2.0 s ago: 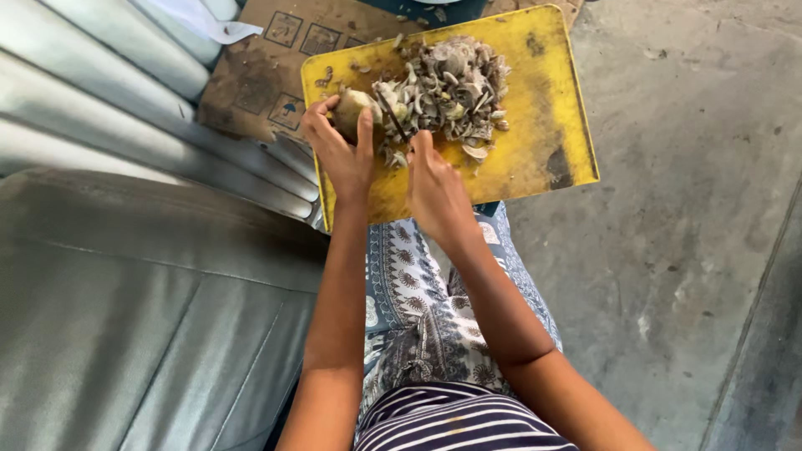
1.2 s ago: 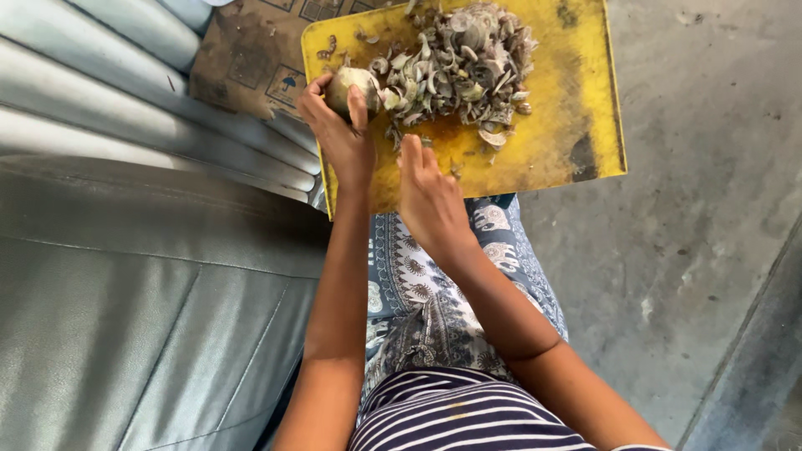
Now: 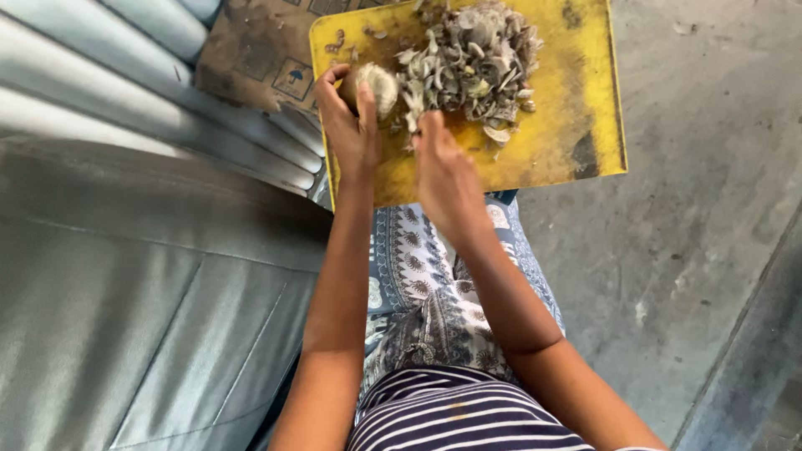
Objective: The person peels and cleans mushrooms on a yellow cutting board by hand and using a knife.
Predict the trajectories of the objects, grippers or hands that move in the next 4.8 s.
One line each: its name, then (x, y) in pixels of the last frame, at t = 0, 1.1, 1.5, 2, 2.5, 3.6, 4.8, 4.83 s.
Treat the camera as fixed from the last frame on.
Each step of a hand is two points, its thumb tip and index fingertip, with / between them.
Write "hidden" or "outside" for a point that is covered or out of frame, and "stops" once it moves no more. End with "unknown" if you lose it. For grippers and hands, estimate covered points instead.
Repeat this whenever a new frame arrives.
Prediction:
small dark-bladed knife: (420, 105) (397, 111) (394, 95) (412, 74) (408, 120) (400, 127) (407, 118) (404, 116)
left hand: (363, 85)/(342, 70) (365, 85)/(346, 76) (377, 93)/(349, 76) (379, 94)/(346, 72) (365, 87)/(350, 79) (361, 89)/(349, 76) (349, 87)/(355, 72) (351, 87)/(355, 73)
right hand: (424, 143)/(428, 145) (406, 158)/(407, 142) (400, 127)/(398, 110) (423, 108)/(435, 67) (419, 155)/(423, 138) (412, 166)/(413, 150) (425, 154)/(428, 154) (425, 158)/(426, 151)

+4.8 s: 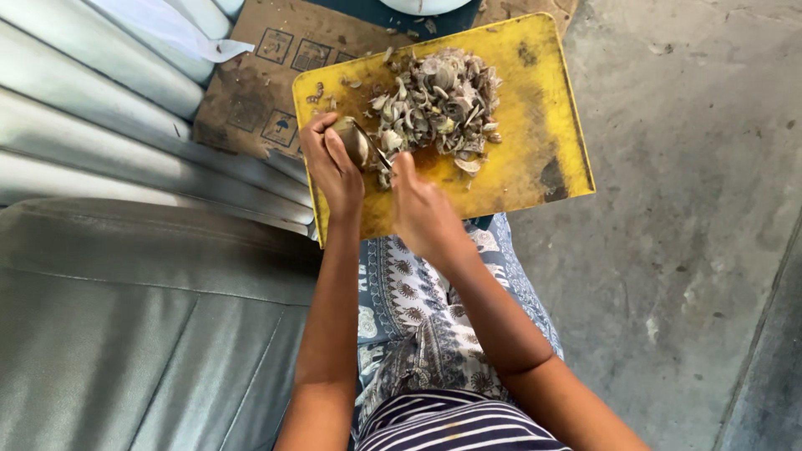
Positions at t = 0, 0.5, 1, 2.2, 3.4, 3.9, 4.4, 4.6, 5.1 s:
small dark-bladed knife: (378, 152) (378, 153) (385, 150) (347, 139) (364, 140) (370, 163) (349, 128) (354, 129) (368, 160)
left hand: (329, 130)/(332, 117) (327, 127)/(325, 117) (334, 134)/(323, 121) (335, 131)/(329, 126) (344, 131)/(331, 126) (325, 132)/(322, 125) (344, 129)/(328, 125) (345, 131)/(329, 126) (337, 132)/(321, 125)
right hand: (402, 188)/(402, 181) (388, 181)/(391, 152) (399, 166)/(397, 156) (370, 189)/(365, 159) (388, 177)/(372, 147) (401, 196)/(388, 178) (367, 173)/(364, 153) (363, 151)/(364, 137) (390, 202)/(386, 183)

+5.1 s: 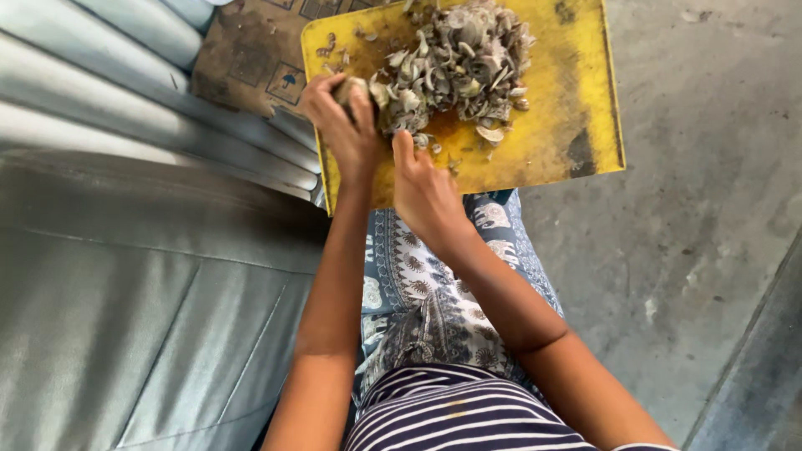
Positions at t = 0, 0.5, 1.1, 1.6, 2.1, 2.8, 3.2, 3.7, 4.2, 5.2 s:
small dark-bladed knife: (387, 123) (372, 83) (410, 147) (421, 89) (388, 111) (381, 97) (381, 95) (373, 84) (401, 106) (366, 80)
left hand: (355, 89)/(337, 80) (360, 93)/(344, 82) (313, 93)/(305, 80) (346, 81)/(330, 63) (361, 82)/(342, 65) (358, 81)/(338, 64) (365, 85)/(344, 65) (350, 83)/(330, 70) (336, 87)/(322, 64) (348, 81)/(328, 69)
right hand: (407, 170)/(405, 149) (389, 118)/(387, 95) (422, 184)/(426, 167) (433, 121)/(442, 97) (405, 165)/(398, 133) (401, 146)/(390, 116) (392, 135)/(387, 107) (389, 121)/(384, 84) (404, 136)/(411, 116) (385, 123)/(375, 91)

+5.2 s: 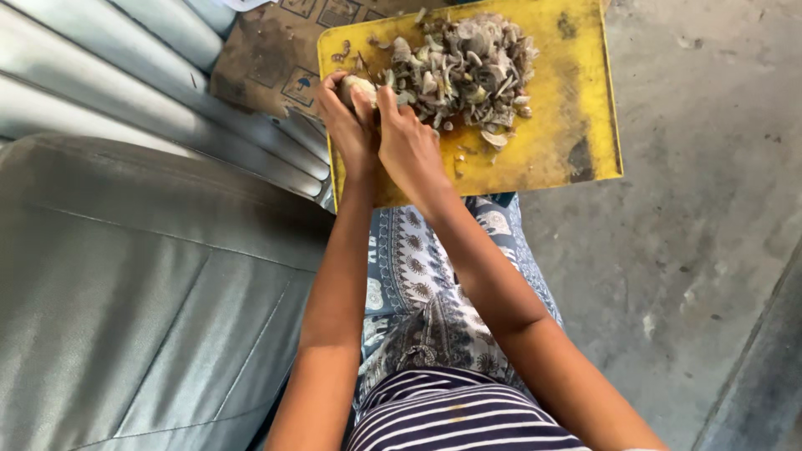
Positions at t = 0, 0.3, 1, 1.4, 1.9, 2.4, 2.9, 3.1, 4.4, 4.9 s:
round pale brownish vegetable piece: (357, 95) (359, 96) (363, 91) (380, 93) (374, 77) (368, 71) (369, 75) (365, 72) (371, 82) (376, 83)
small dark-bladed knife: (375, 85) (389, 118) (405, 100) (415, 95) (416, 86) (388, 93) (374, 68) (369, 59) (395, 82) (396, 75)
left hand: (358, 85)/(339, 74) (354, 88)/(339, 75) (343, 86)/(338, 84) (379, 79)/(346, 67) (391, 75)/(348, 58) (364, 64)/(349, 51) (363, 69)/(352, 52) (361, 67)/(347, 52) (368, 76)/(353, 60) (371, 76)/(357, 61)
right hand: (391, 127)/(383, 96) (408, 167)/(402, 139) (419, 131)/(426, 107) (430, 130)/(438, 107) (427, 120)/(434, 101) (407, 135)/(411, 125) (402, 120)/(399, 96) (394, 107)/(392, 88) (411, 112)/(412, 101) (415, 109)/(418, 89)

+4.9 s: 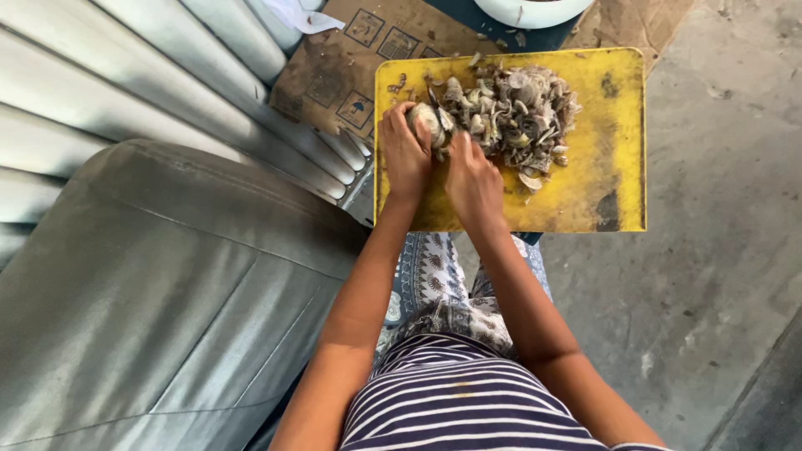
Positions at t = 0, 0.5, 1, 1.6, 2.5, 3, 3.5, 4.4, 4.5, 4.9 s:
small dark-bladed knife: (444, 119) (457, 114) (470, 113) (472, 119) (434, 141) (428, 107) (428, 104) (423, 107) (424, 108) (432, 134)
left hand: (421, 117)/(409, 102) (432, 121)/(417, 103) (443, 145)/(425, 111) (431, 139)/(416, 111) (416, 121)/(403, 111) (416, 121)/(402, 115) (414, 122)/(408, 114) (416, 124)/(394, 107) (414, 124)/(401, 112) (414, 124)/(407, 120)
right hand: (457, 151)/(461, 134) (469, 142)/(474, 133) (478, 144)/(489, 132) (482, 150)/(490, 137) (441, 181)/(445, 170) (437, 134)/(438, 123) (437, 139)/(440, 122) (435, 154)/(436, 132) (434, 152)/(435, 135) (440, 169)/(440, 148)

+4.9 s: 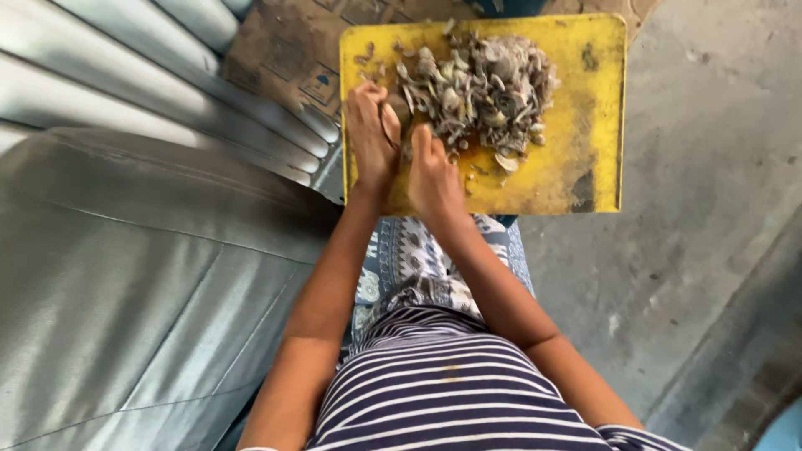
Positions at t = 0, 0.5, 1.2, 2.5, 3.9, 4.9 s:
small dark-bladed knife: (411, 115) (413, 112) (413, 93) (409, 105) (427, 135) (452, 131)
right hand: (420, 153)/(420, 130) (428, 170)/(427, 139) (418, 134)/(420, 113) (422, 140)/(423, 130) (434, 169)/(435, 157) (464, 159)/(468, 146)

